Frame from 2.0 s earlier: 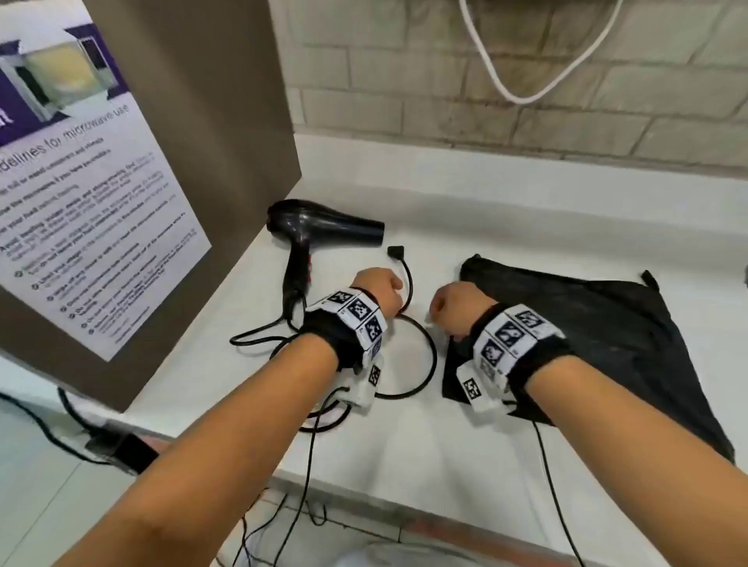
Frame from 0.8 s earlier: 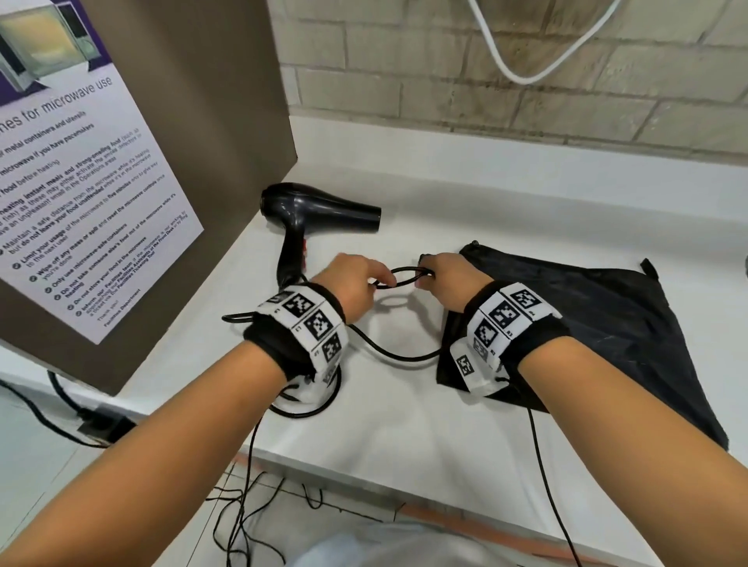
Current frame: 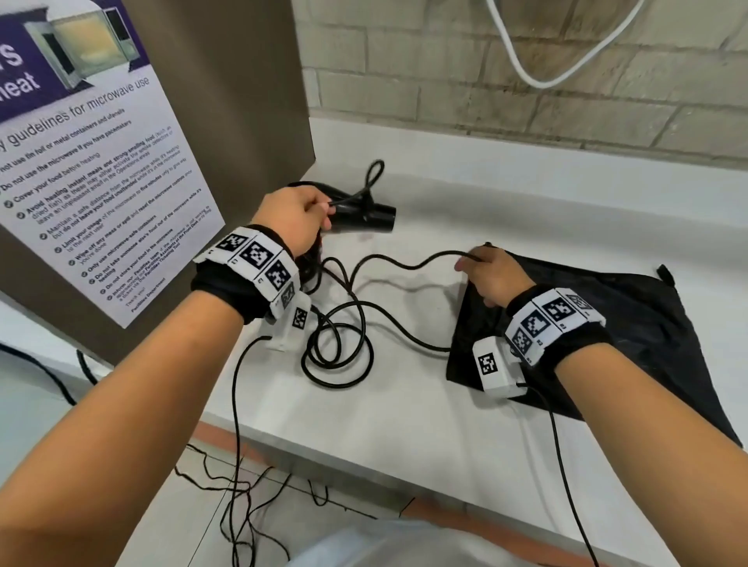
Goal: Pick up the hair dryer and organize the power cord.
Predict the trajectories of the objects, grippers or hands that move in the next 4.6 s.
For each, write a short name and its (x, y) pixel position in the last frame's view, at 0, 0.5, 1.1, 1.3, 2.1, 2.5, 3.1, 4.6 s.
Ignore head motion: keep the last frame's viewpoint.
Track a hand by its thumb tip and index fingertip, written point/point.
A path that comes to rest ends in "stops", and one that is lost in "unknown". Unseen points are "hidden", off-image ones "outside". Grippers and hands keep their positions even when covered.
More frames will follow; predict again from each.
black power cord: (362, 275) (386, 253) (416, 231) (415, 234) (447, 265) (426, 291) (396, 266) (443, 212)
left hand: (322, 199)/(336, 210) (364, 222)/(380, 229) (410, 228)/(423, 232) (429, 195)/(422, 166) (392, 225)/(381, 237) (394, 309)/(391, 314) (401, 222)/(405, 225) (329, 211)/(340, 232)
right hand: (456, 257)/(455, 269) (497, 228)/(491, 226) (444, 208)/(426, 207) (444, 208)/(424, 208) (536, 171)/(538, 163) (543, 181)/(542, 169) (381, 335)/(385, 308) (633, 141)/(617, 140)

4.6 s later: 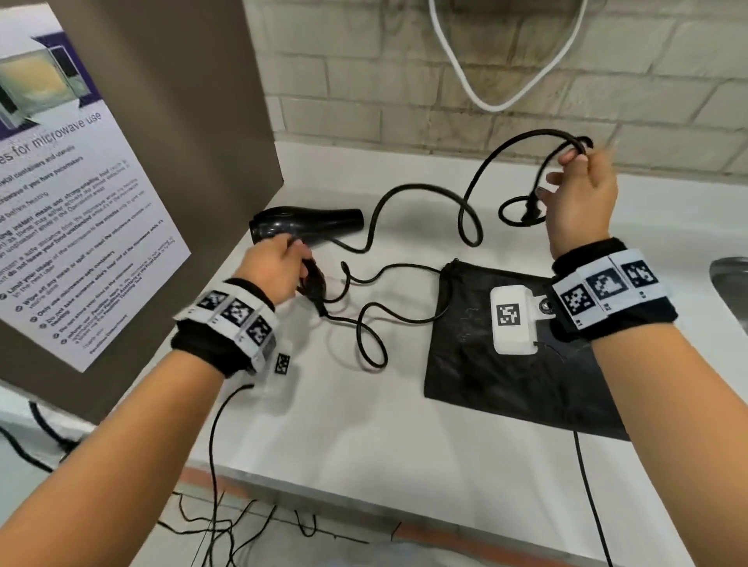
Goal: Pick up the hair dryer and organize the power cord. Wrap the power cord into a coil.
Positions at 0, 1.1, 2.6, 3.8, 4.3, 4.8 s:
black hair dryer: (292, 224) (292, 224) (332, 302) (347, 304) (356, 305) (359, 303)
black power cord: (409, 234) (405, 253) (402, 251) (434, 222) (383, 201) (376, 255)
left hand: (297, 237)/(310, 257) (368, 243)/(362, 230) (354, 230)/(355, 222) (418, 233)/(379, 224) (337, 107)/(364, 129) (336, 114)/(343, 101)
right hand: (578, 161)/(563, 162) (422, 279)/(401, 267) (408, 234)/(389, 206) (451, 168)/(447, 175) (398, 233)/(393, 234) (419, 275)/(393, 255)

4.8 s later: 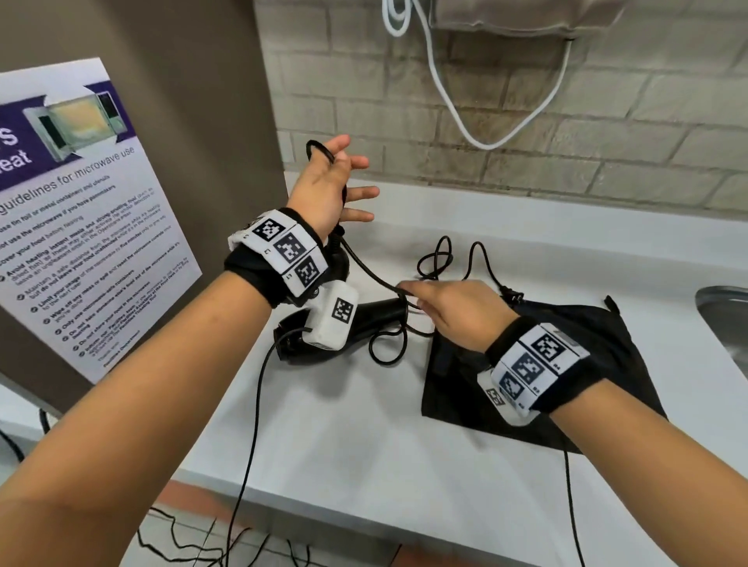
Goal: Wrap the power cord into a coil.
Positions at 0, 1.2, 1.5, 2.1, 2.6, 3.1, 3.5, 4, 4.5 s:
black hair dryer: (360, 321) (314, 344) (311, 337) (308, 338) (321, 337) (335, 338) (336, 338) (341, 342) (347, 344)
black power cord: (376, 277) (414, 213) (395, 212) (388, 215) (352, 190) (348, 206) (368, 198) (384, 211) (377, 213)
left hand: (342, 152)/(349, 141) (412, 192)/(408, 224) (396, 182)/(403, 212) (388, 171)/(384, 200) (333, 145)/(369, 144) (355, 150)/(362, 147) (361, 132)/(415, 182) (377, 169)/(384, 204) (360, 173)/(383, 186)
right hand: (416, 296)/(392, 277) (436, 186)/(411, 174) (421, 204)/(402, 186) (421, 184)/(397, 182) (419, 257)/(418, 243) (397, 266)/(372, 254) (368, 174)/(365, 161) (402, 157)/(403, 184) (400, 194)/(389, 165)

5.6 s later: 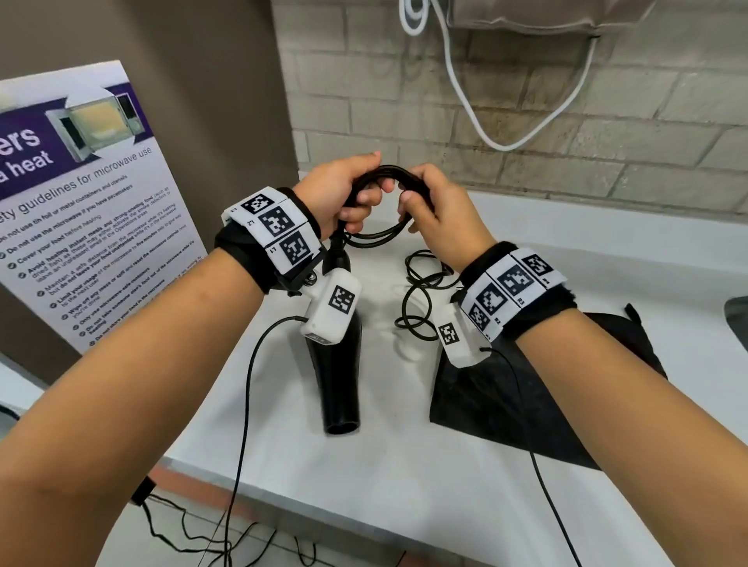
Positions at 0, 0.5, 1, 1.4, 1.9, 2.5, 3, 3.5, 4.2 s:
black hair dryer: (337, 362) (319, 357) (320, 358) (318, 361) (322, 352) (322, 355) (334, 364) (337, 375) (317, 367)
black power cord: (383, 207) (388, 202) (380, 208) (372, 208) (355, 203) (344, 196) (367, 183) (403, 226) (398, 217)
left hand: (381, 151)/(392, 188) (376, 162)/(391, 185) (365, 151)/(391, 188) (352, 151)/(367, 186) (324, 152)/(360, 164) (329, 158)/(357, 157) (404, 182)/(391, 167) (401, 146)/(402, 218) (382, 177)/(405, 199)
right hand: (402, 189)/(393, 183) (428, 167)/(411, 171) (410, 180)/(385, 154) (406, 201)/(395, 211) (411, 249)/(404, 276) (392, 311)/(385, 275) (385, 254)/(376, 246) (386, 204)/(391, 174) (421, 163)/(404, 173)

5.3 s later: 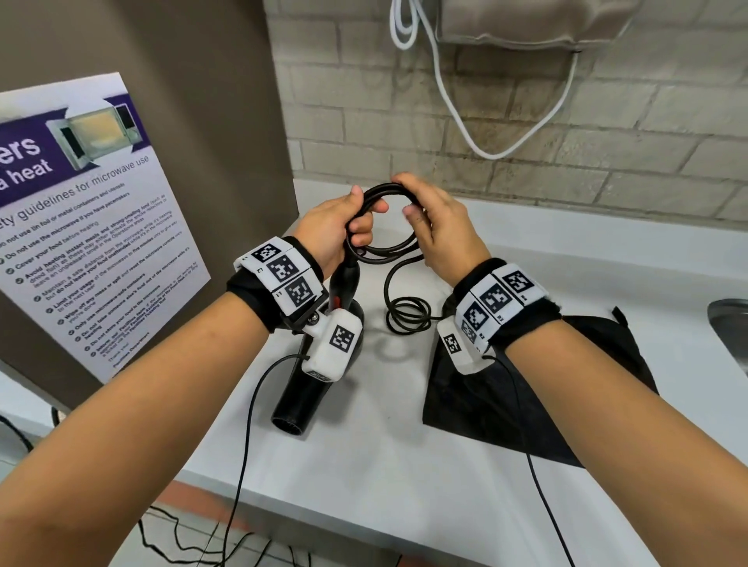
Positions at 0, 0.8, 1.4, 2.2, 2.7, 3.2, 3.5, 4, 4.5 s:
black hair dryer: (310, 380) (298, 360) (303, 388) (305, 392) (331, 390) (339, 376) (354, 358) (348, 356) (342, 364)
black power cord: (386, 223) (385, 226) (392, 228) (398, 226) (409, 230) (413, 223) (413, 215) (405, 209) (412, 222)
left hand: (355, 184)/(386, 209) (356, 192)/(388, 210) (358, 199)/(382, 216) (375, 217)/(393, 216) (381, 204)/(398, 209) (380, 200)/(399, 200) (380, 190)/(399, 190) (371, 168)/(388, 187) (393, 180)/(406, 194)
right hand: (405, 205)/(395, 175) (403, 241)/(390, 181) (409, 218)/(402, 209) (425, 189)/(416, 197) (511, 278)/(498, 274) (506, 294)/(506, 289) (513, 301)/(514, 298) (526, 201)/(515, 201) (413, 218)/(415, 211)

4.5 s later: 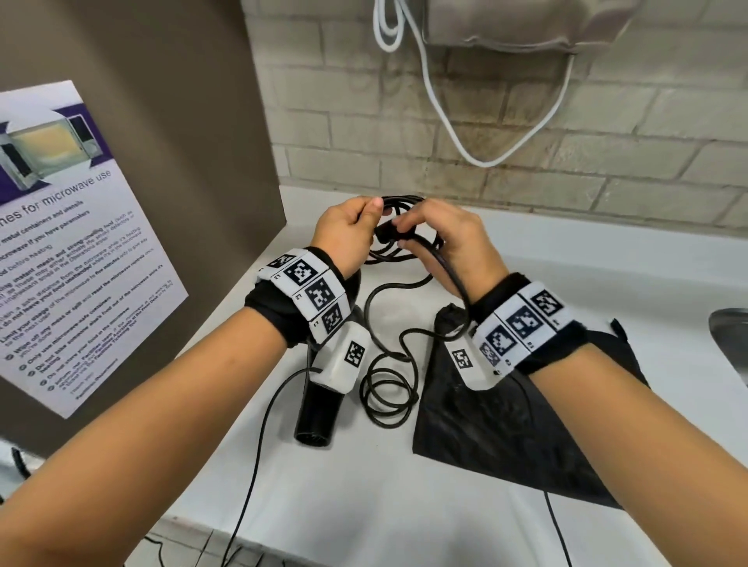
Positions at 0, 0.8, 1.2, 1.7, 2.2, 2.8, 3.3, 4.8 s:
black hair dryer: (323, 395) (339, 344) (342, 335) (345, 337) (339, 338) (331, 342) (333, 343) (333, 351)
black power cord: (397, 240) (399, 258) (392, 261) (394, 263) (383, 263) (376, 258) (381, 260) (385, 276)
left hand: (377, 195)/(390, 209) (381, 228)/(391, 219) (368, 223)/(373, 237) (373, 224)/(393, 232) (355, 222)/(375, 232) (340, 224)/(362, 230) (349, 222)/(370, 229) (355, 235)/(375, 245)
right hand: (398, 237)/(399, 229) (375, 247)/(374, 208) (377, 243)/(369, 214) (376, 256)/(393, 244) (385, 266)/(398, 252) (514, 321)/(509, 317) (393, 289)/(371, 282) (420, 254)/(406, 250)

